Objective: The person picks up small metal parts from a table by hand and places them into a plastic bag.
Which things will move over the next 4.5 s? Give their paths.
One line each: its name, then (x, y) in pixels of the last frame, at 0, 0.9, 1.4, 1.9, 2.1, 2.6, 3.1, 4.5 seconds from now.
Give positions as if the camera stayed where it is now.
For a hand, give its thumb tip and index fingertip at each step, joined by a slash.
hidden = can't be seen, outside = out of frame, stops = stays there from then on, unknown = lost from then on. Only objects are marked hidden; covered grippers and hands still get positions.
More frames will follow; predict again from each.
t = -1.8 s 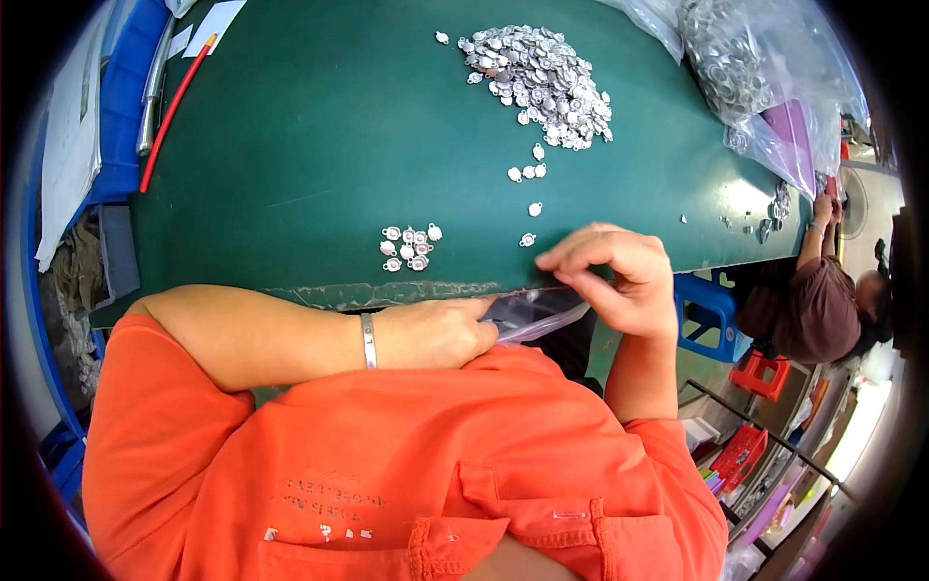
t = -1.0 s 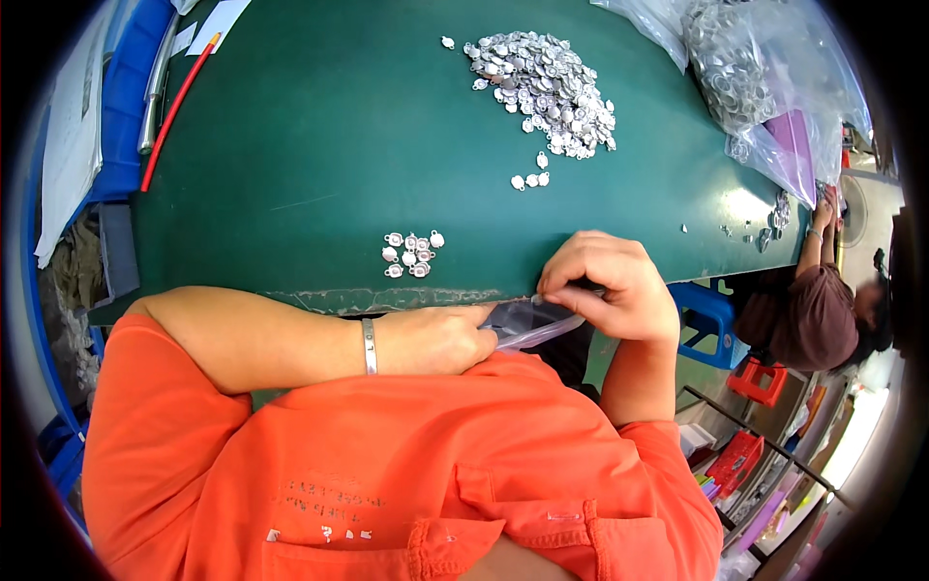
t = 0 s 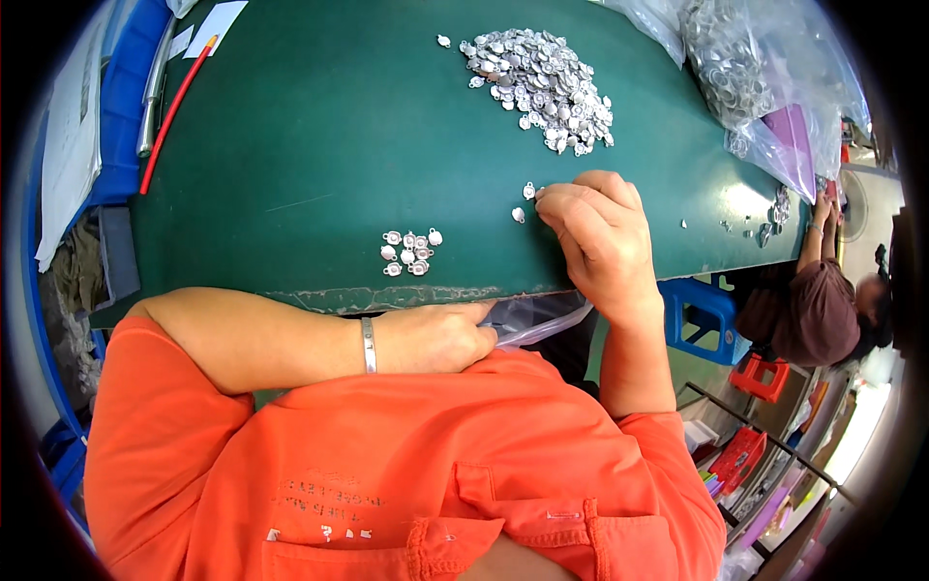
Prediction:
small silver charm: hidden (517, 200) (534, 264) (534, 264) (534, 264) hidden hidden hidden
right hand: (554, 215)/(551, 206) (546, 196)/(537, 184) (558, 205)/(563, 196) (569, 319)/(528, 319) (588, 255)/(556, 237) (598, 364)/(587, 356) (498, 143)/(478, 115) (544, 237)/(568, 228)

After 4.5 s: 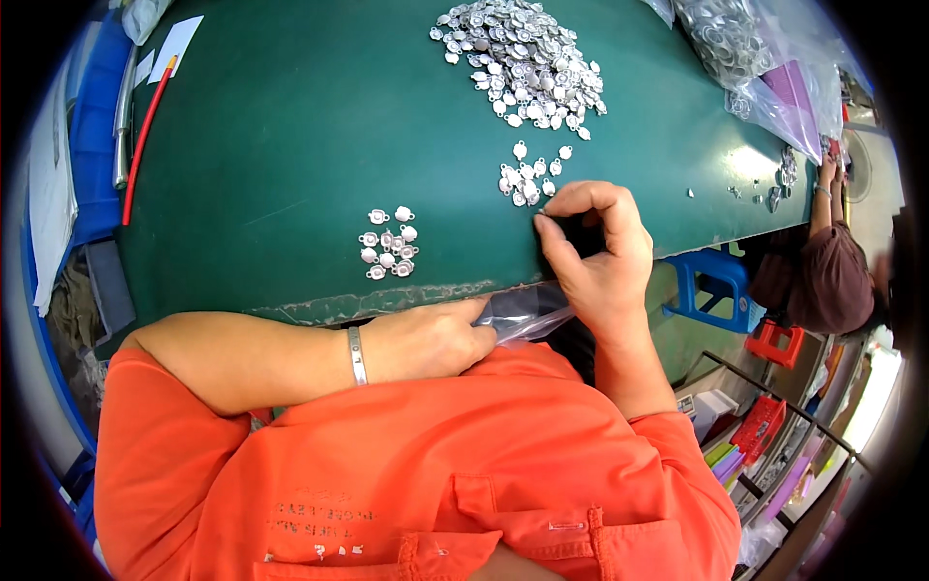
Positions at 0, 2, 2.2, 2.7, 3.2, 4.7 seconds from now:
small silver charm: (549, 187) (559, 208) (574, 221) hidden hidden hidden
right hand: (541, 219)/(566, 208) (584, 209)/(587, 218) (584, 228)/(598, 227) (539, 207)/(560, 205) (548, 216)/(550, 218) (577, 216)/(580, 213)

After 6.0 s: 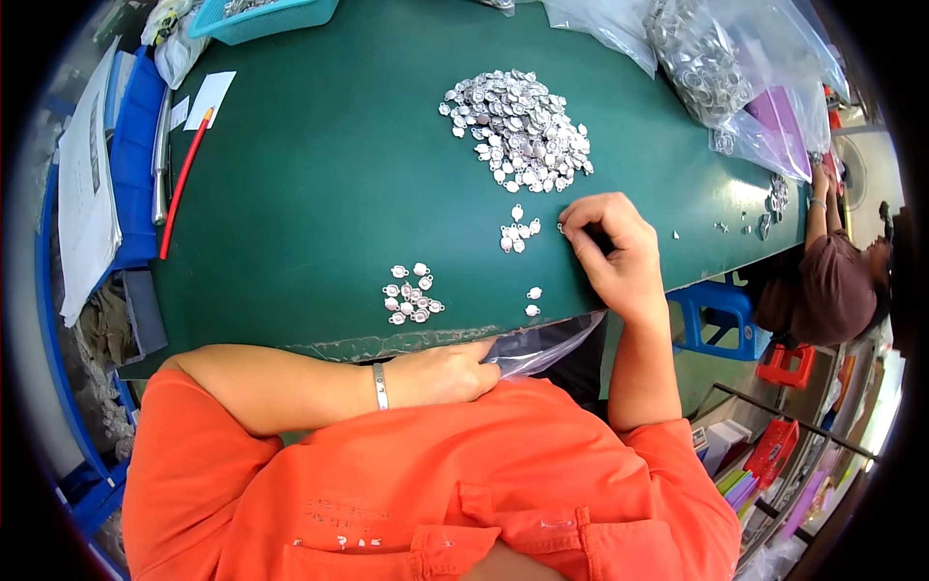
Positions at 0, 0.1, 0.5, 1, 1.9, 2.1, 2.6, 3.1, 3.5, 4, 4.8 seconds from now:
small silver charm: (560, 227) (552, 274) (549, 295) (549, 295) (549, 295) (549, 295) (549, 295) hidden hidden hidden hidden
small silver charm: (534, 227) (534, 227) (554, 243) (549, 280) (549, 280) (549, 280) (549, 280) hidden hidden hidden hidden
small silver charm: hidden hidden hidden (524, 234) (550, 264) (550, 264) (550, 264) hidden hidden hidden hidden
small silver charm: (517, 212) (517, 212) (517, 212) (517, 212) (539, 232) (543, 276) (543, 276) hidden hidden hidden hidden
small silver charm: hidden hidden hidden hidden hidden hidden (505, 245) (505, 245) (505, 228) (505, 231) (534, 251)
right hand: (575, 226)/(579, 223) (568, 247)/(569, 241) (563, 240)/(573, 237) (546, 236)/(551, 232) (549, 232)/(557, 223) (557, 245)/(555, 236) (544, 247)/(548, 235) (527, 247)/(537, 241) (520, 242)/(530, 228) (528, 234)/(531, 234) (541, 257)/(573, 242)

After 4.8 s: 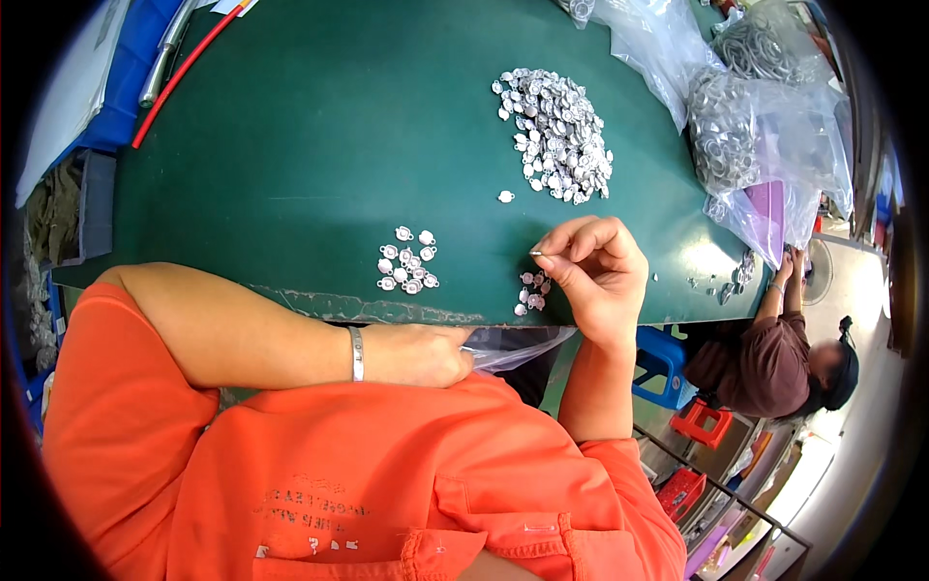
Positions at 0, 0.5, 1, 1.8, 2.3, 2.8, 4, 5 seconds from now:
small silver charm: (505, 196) (505, 196) (505, 196) (504, 221) (541, 236) (575, 261) hidden hidden
right hand: (540, 261)/(578, 256) (536, 264)/(574, 254) (543, 265)/(546, 261) (525, 218)/(529, 215) (546, 239)/(550, 221) (580, 266)/(581, 247) (554, 262)/(536, 236) (567, 307)/(568, 299)

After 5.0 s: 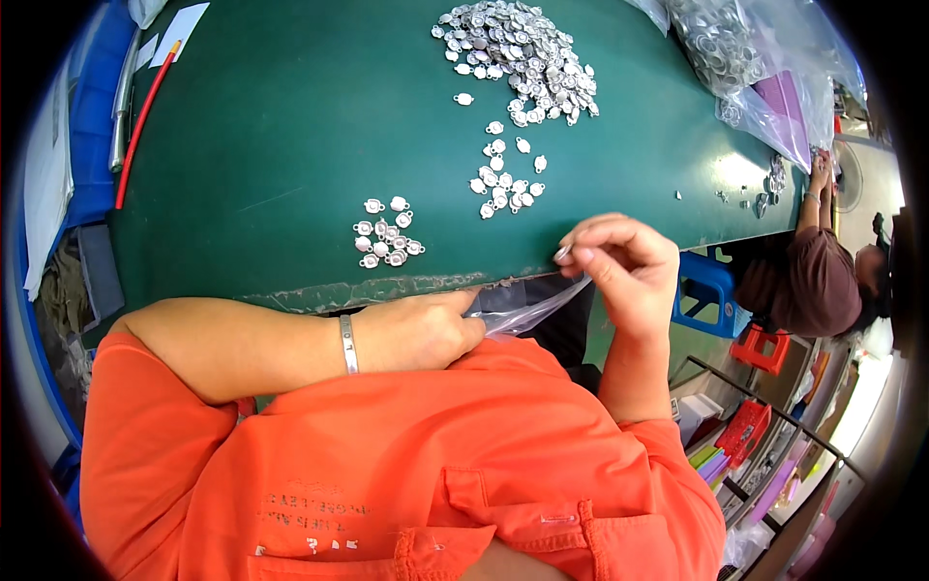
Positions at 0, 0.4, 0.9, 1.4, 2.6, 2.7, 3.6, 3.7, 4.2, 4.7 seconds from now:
small silver charm: (562, 254) (550, 259) (536, 265) (528, 258) stops
small silver charm: (537, 189) (537, 189) (537, 189) (537, 189) (537, 189) (537, 189) (524, 185) (523, 190) (514, 225) hidden
right hand: (580, 246)/(578, 237) (550, 210)/(551, 197) (561, 250)/(559, 242) (571, 210)/(559, 193) (547, 212)/(544, 203) (539, 214)/(539, 202) (544, 209)/(539, 189) (540, 196)/(537, 182) (525, 228)/(530, 217) (514, 222)/(525, 215)

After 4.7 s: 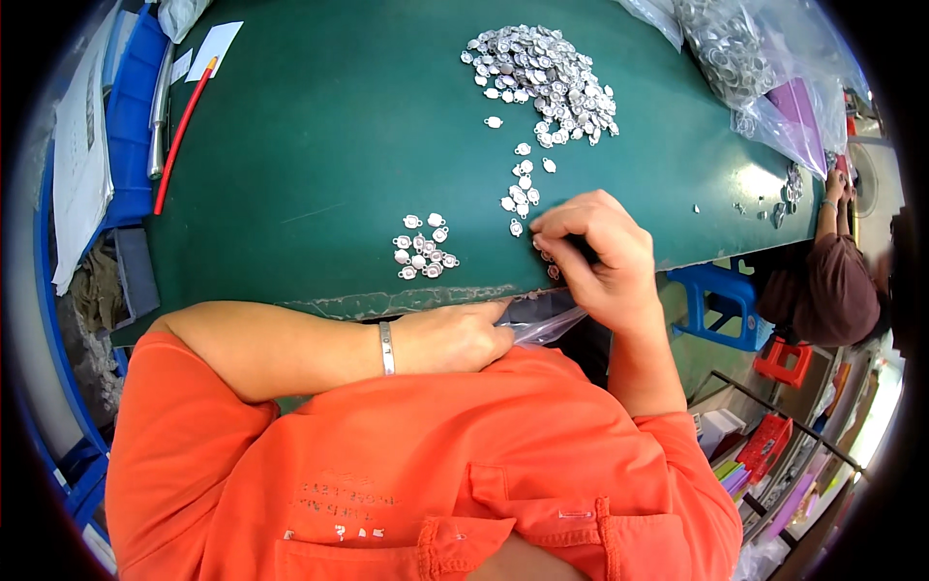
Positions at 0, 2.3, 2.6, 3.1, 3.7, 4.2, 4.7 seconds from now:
small metal fragment: hidden hidden hidden hidden (563, 176) (685, 207) hidden
right hand: (540, 238)/(550, 231) (561, 182)/(557, 174) (575, 185)/(579, 176) (538, 188)/(545, 179) (589, 177)/(592, 171) (687, 209)/(698, 202) (559, 170)/(560, 162)

